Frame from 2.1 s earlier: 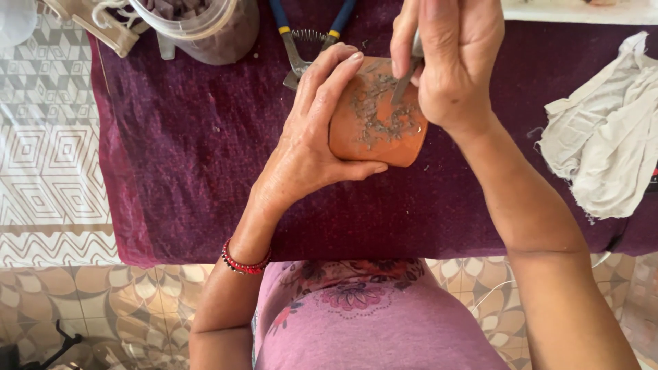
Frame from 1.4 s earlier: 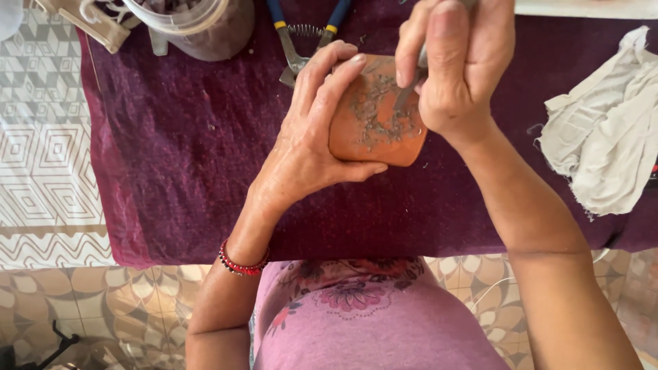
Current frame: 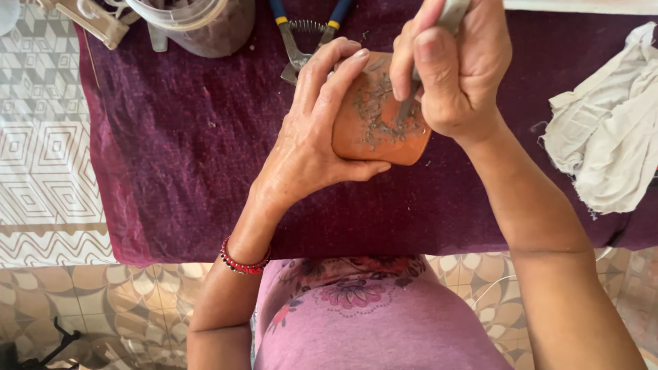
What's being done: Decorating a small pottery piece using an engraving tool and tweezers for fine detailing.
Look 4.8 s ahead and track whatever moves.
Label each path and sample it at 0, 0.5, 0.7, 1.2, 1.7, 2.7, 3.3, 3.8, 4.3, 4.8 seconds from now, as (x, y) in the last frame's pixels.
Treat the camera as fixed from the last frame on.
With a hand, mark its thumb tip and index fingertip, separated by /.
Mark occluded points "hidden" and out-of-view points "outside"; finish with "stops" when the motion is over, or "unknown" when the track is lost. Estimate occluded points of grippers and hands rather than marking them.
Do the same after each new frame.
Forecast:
small terracotta pot: (380, 108) (381, 107) (381, 107) (381, 108) (381, 106) (382, 105) (381, 106) (382, 103) (388, 104) (395, 108)
flat metal engraving tool: (428, 57) (425, 58) (422, 62) (426, 60) (426, 57) (433, 47) (441, 50) (440, 49) (451, 39) (476, 39)
left hand: (392, 164)/(363, 58) (391, 164)/(362, 57) (391, 163)/(362, 57) (393, 164)/(362, 58) (393, 164)/(362, 57) (395, 164)/(363, 60) (396, 165)/(362, 60) (394, 164)/(363, 61) (394, 159)/(373, 68) (410, 111)/(415, 118)
right hand: (425, 31)/(423, 28) (424, 30)/(418, 31) (419, 41)/(406, 40) (415, 43)/(413, 41) (422, 34)/(410, 36) (436, 11)/(424, 15) (444, 13)/(438, 5) (445, 14)/(441, 14) outside/(435, 28) outside/(515, 5)

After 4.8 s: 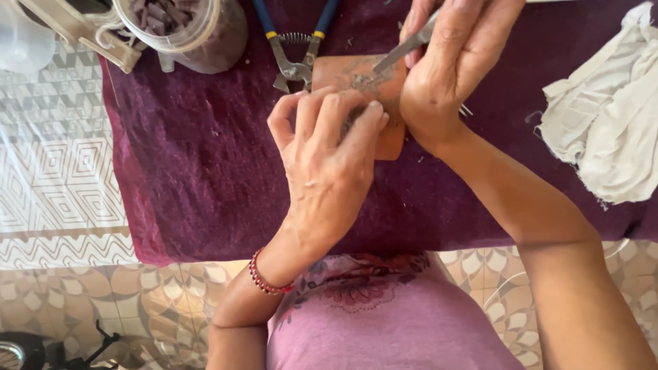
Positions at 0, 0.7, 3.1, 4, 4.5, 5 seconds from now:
flat metal engraving tool: (419, 38) (420, 37) (412, 52) (420, 43) stops
left hand: (371, 108)/(377, 115) (378, 111)/(375, 108) outside/(349, 7) (402, 98)/(385, 114) (397, 95)/(374, 111) (391, 102)/(368, 116)
right hand: outside/(451, 3) outside/(444, 5) outside outside/(438, 13) outside/(434, 5) outside/(433, 12)

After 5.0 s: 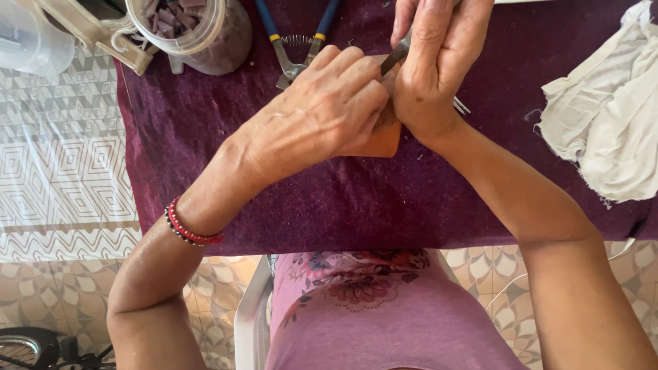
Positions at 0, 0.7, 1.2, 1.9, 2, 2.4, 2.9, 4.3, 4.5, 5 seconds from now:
left hand: (387, 97)/(364, 110) (392, 153)/(366, 101) (389, 147)/(381, 125) (385, 139)/(363, 112) (379, 127)/(365, 99) (354, 113)/(367, 123) (361, 118)/(374, 103) (385, 115)/(375, 132) (368, 120)/(366, 131) (347, 131)/(369, 144)

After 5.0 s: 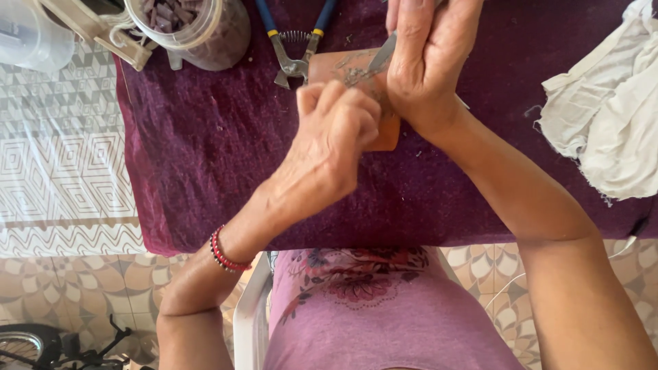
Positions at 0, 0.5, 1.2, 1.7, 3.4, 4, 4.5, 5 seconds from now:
flat metal engraving tool: (396, 37) (396, 37) (391, 41) (391, 42) (408, 43) (410, 33) (402, 43) (387, 44)
left hand: (344, 125)/(365, 138) (330, 146)/(330, 160) (367, 127)/(365, 127) (359, 125)/(369, 102) outside/(316, 18) outside/(325, 23) (376, 122)/(304, 67) (342, 102)/(312, 56)
right hand: outside/(409, 0) outside outside/(410, 2) outside/(417, 11) (399, 21)/(403, 17) (414, 4)/outside (428, 5)/outside outside/(391, 8)

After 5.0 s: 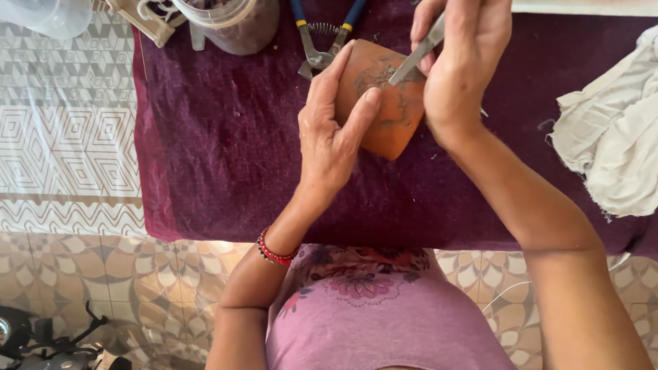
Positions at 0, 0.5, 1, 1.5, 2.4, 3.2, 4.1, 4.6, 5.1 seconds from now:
flat metal engraving tool: (431, 39) (427, 32) (426, 33) (426, 33) (419, 34) stops
left hand: (373, 94)/(347, 46) (344, 83)/(348, 49) (368, 104)/(347, 48) (402, 114)/(349, 47) (383, 138)/(345, 43) (399, 111)/(365, 56) (382, 137)/(364, 46) (382, 132)/(362, 41) (376, 102)/(372, 69)
right hand: outside/(438, 3) outside/(423, 24) outside/(421, 27) outside/(415, 33) outside/(409, 30) outside/(418, 24) outside/(410, 31) outside/(410, 31) outside/(412, 25)

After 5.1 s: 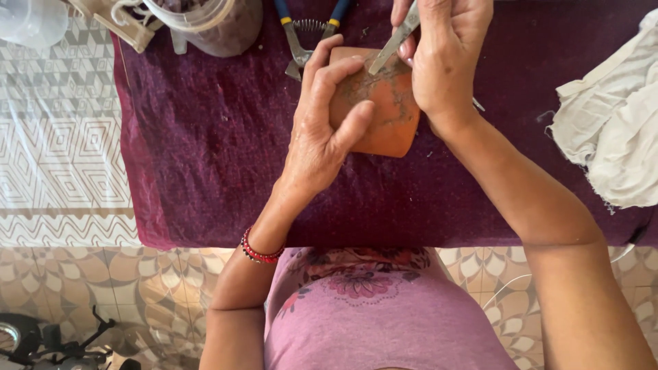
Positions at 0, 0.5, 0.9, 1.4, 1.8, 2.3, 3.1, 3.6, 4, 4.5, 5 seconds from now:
flat metal engraving tool: (406, 27) (407, 27) (408, 26) (409, 27) (411, 24) (414, 23) outside outside outside (412, 2) (412, 14)
left hand: (367, 102)/(361, 66) (390, 118)/(360, 60) (354, 90)/(365, 61) (334, 91)/(353, 53) (376, 97)/(358, 62) (352, 86)/(363, 60) (428, 160)/(404, 78) (428, 149)/(416, 100) (418, 148)/(415, 123) (425, 153)/(414, 118) (422, 149)/(415, 127)
right hand: outside/(402, 17) outside/(402, 23) outside/(402, 21) outside/(400, 23) outside/(409, 9) outside/(407, 13) outside outside outside outside outside/(402, 12)

